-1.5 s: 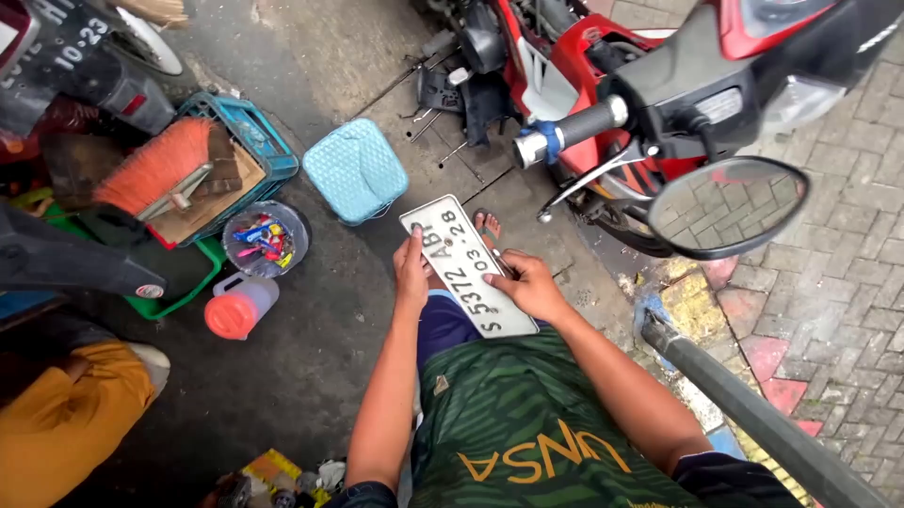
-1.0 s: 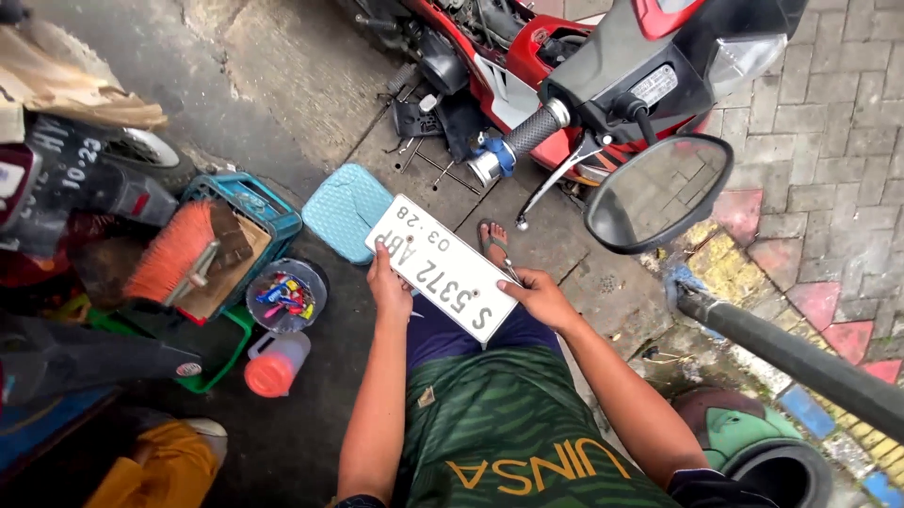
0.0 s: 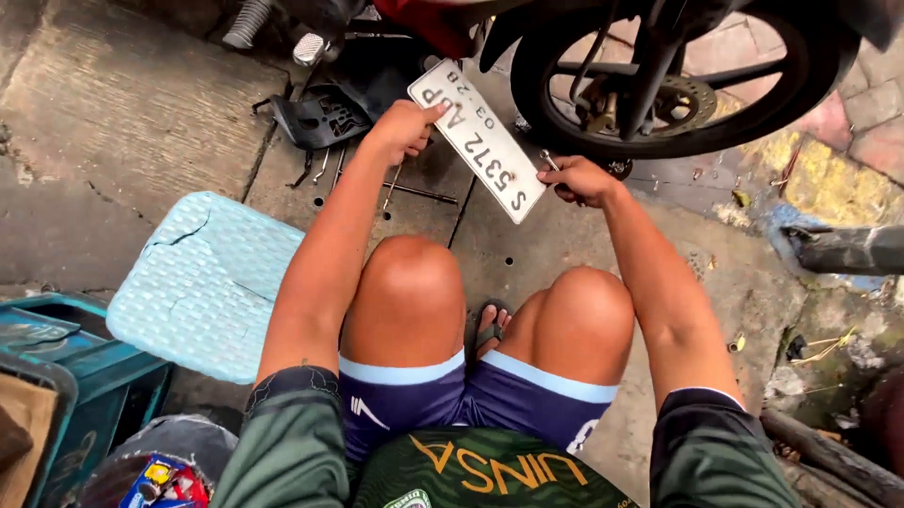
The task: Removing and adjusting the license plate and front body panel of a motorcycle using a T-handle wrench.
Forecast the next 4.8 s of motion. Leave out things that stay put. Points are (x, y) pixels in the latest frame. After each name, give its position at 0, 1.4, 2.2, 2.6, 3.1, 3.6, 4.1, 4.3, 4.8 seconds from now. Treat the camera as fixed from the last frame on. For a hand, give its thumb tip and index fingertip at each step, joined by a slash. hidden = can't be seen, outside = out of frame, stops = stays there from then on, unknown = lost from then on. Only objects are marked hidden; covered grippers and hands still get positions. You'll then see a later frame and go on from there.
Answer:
white license plate: (477, 140) (490, 197) (476, 196) stops
small metal wrench: (552, 165) (501, 225) (510, 204) (530, 125) (492, 182) (496, 183) (505, 181) (496, 177) (504, 78)
left hand: (440, 105)/(431, 124) (377, 129)/(374, 134) (374, 140)/(370, 145) (353, 162)/(363, 167) (375, 143)/(379, 147) (363, 139)/(378, 147) (357, 132)/(359, 147) (336, 90)/(329, 108) outside
right hand: (545, 179)/(548, 179) (494, 229)/(497, 230) (500, 215)/(506, 217) (527, 134)/(543, 125) (493, 189)/(494, 187) (497, 192)/(498, 189) (502, 189)/(506, 186) (495, 182)/(500, 181) (516, 90)/(516, 88)

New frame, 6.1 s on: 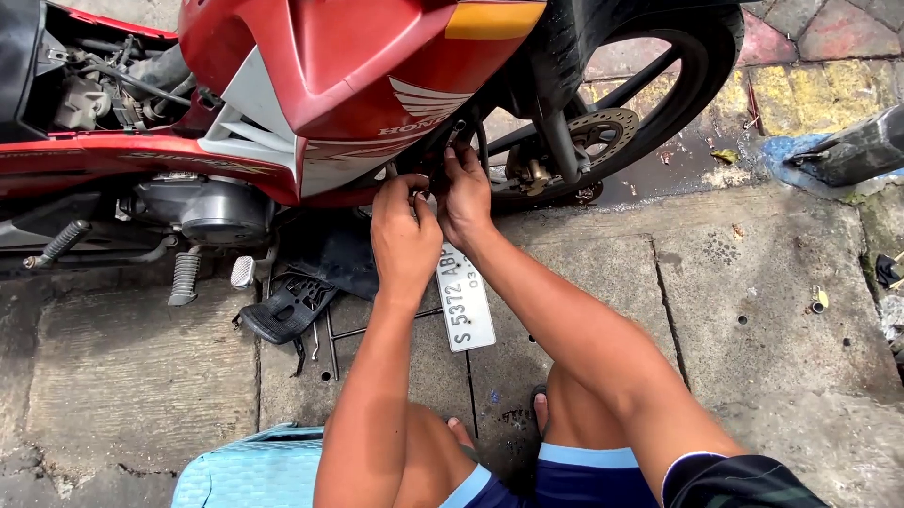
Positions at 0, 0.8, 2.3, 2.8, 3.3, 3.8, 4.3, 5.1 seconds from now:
small metal wrench: hidden hidden hidden (482, 226) (510, 241) (503, 237) (503, 235) (511, 199)
motorcycle front wheel and fork: (593, 120) (593, 120) (593, 120) (593, 120) (593, 120) (581, 119) (581, 121) (567, 131)
left hand: (413, 196)/(425, 185) (421, 199)/(435, 187) (449, 204)/(463, 198) (463, 201)/(457, 180) (489, 156)/(475, 128) (460, 132)/(444, 108) (452, 124)/(449, 107) (462, 147)/(442, 126)
right hand: (449, 151)/(444, 145) (443, 135)/(440, 133) (421, 194)/(418, 191) (492, 231)/(500, 230) (520, 247)/(518, 238) (511, 243)/(509, 231) (514, 239)/(515, 234) (511, 213)/(533, 215)

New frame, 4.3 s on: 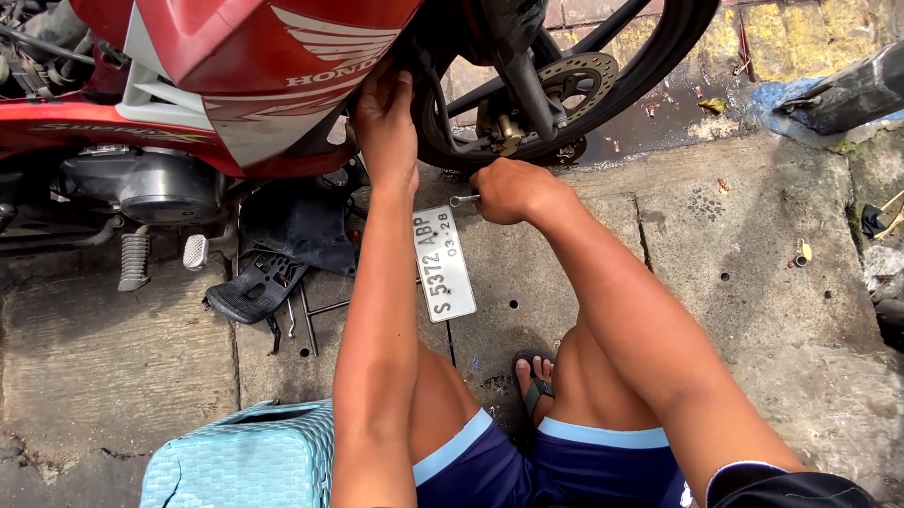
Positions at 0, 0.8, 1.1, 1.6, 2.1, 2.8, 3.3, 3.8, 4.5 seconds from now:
small metal wrench: (468, 199) (474, 159) (584, 41) hidden hidden (539, 105) (504, 125) (523, 101) hidden
motorcycle front wheel and fork: (559, 71) (565, 75) (540, 74) (539, 79) (522, 81) (535, 81) (539, 82) (530, 85) (513, 88)
left hand: (402, 74)/(398, 54) (412, 101)/(389, 76) (400, 123)/(388, 101) (402, 133)/(391, 109) (402, 134)/(391, 111) (404, 134)/(397, 112) (410, 136)/(404, 116) (406, 148)/(400, 128) (412, 161)/(409, 135)
right hand: (479, 203)/(482, 197) (474, 174)/(499, 176) (551, 25)/(546, 34) (523, 36)/(557, 61) (533, 48)/(558, 60) (530, 79)/(526, 83) (523, 73)/(524, 74) (533, 57)/(529, 59) (547, 30)/(567, 60)

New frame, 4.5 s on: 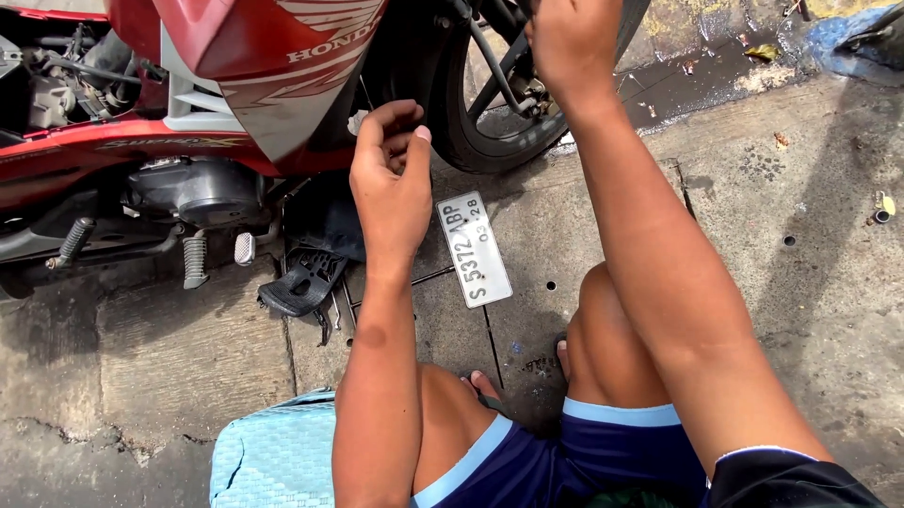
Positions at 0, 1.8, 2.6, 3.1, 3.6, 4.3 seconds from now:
motorcycle front wheel and fork: (530, 59) hidden (569, 3) stops
left hand: (420, 132)/(415, 107) (417, 147)/(412, 126) (446, 167)/(450, 219) (520, 51)/outside unknown

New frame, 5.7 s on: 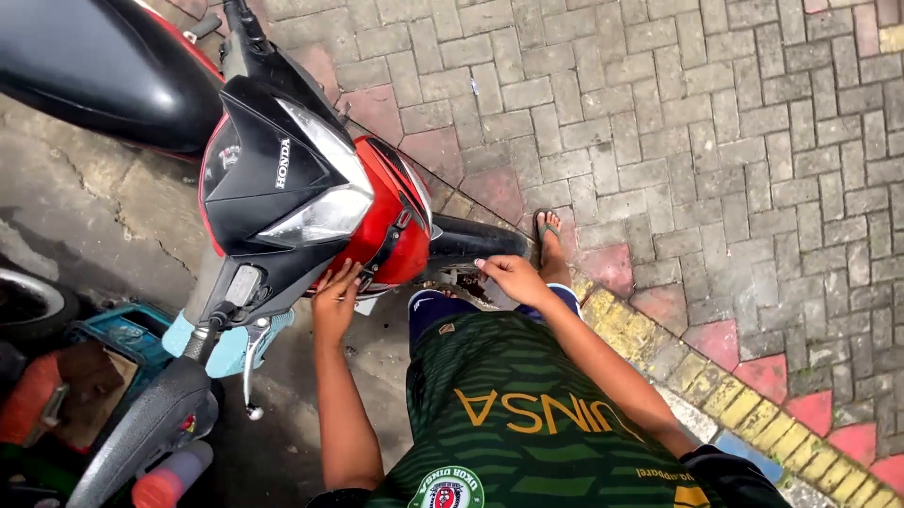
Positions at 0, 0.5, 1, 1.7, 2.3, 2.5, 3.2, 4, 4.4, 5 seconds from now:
small metal wrench: (483, 265) (573, 171) (447, 277) (443, 285) (400, 263) (405, 265) (395, 267) stops
left hand: (357, 277)/(358, 263) (370, 262)/(368, 261) (302, 279)/(300, 278) (312, 269)/(301, 263) (377, 301)/(359, 295) (381, 291)/(359, 283) (386, 299)/(360, 279) stops
right hand: (482, 260)/(484, 277) (569, 174)/(569, 182) (444, 276)/(449, 277) (440, 287)/(446, 292) (396, 261)/(398, 269) (394, 263)/(394, 268) (390, 265)/(390, 284) (388, 267)/(409, 290) (383, 274)/(407, 299) (386, 267)/(411, 291)

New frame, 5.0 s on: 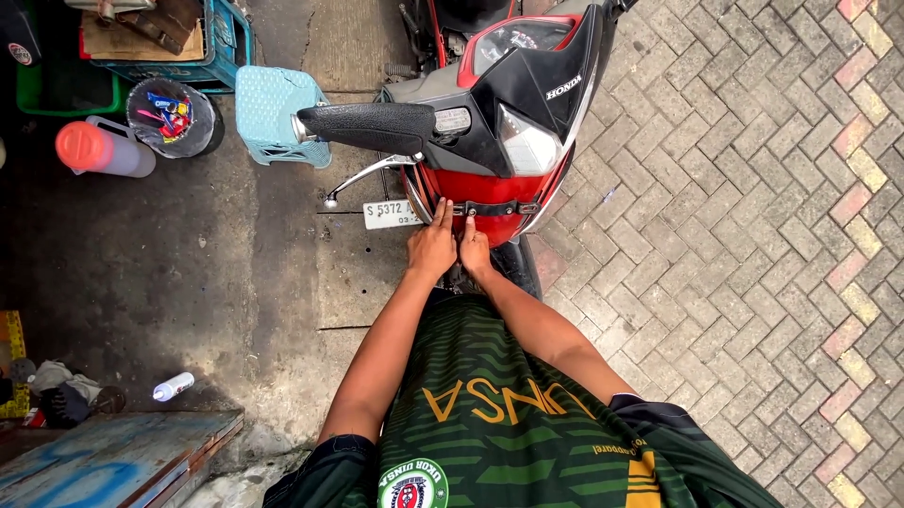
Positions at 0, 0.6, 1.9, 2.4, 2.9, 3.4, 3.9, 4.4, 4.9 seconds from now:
small metal wrench: (470, 222) (479, 219) (500, 197) (471, 229) (468, 227) (468, 225) (467, 226) (469, 226) (491, 215)
right hand: (467, 215)/(455, 248) (475, 217)/(486, 246) (502, 204)/(503, 215) (468, 236)/(464, 236) (463, 232)/(456, 234) (460, 233)/(453, 235) (459, 235)/(451, 236) (461, 235)/(457, 236) (500, 223)/(511, 222)

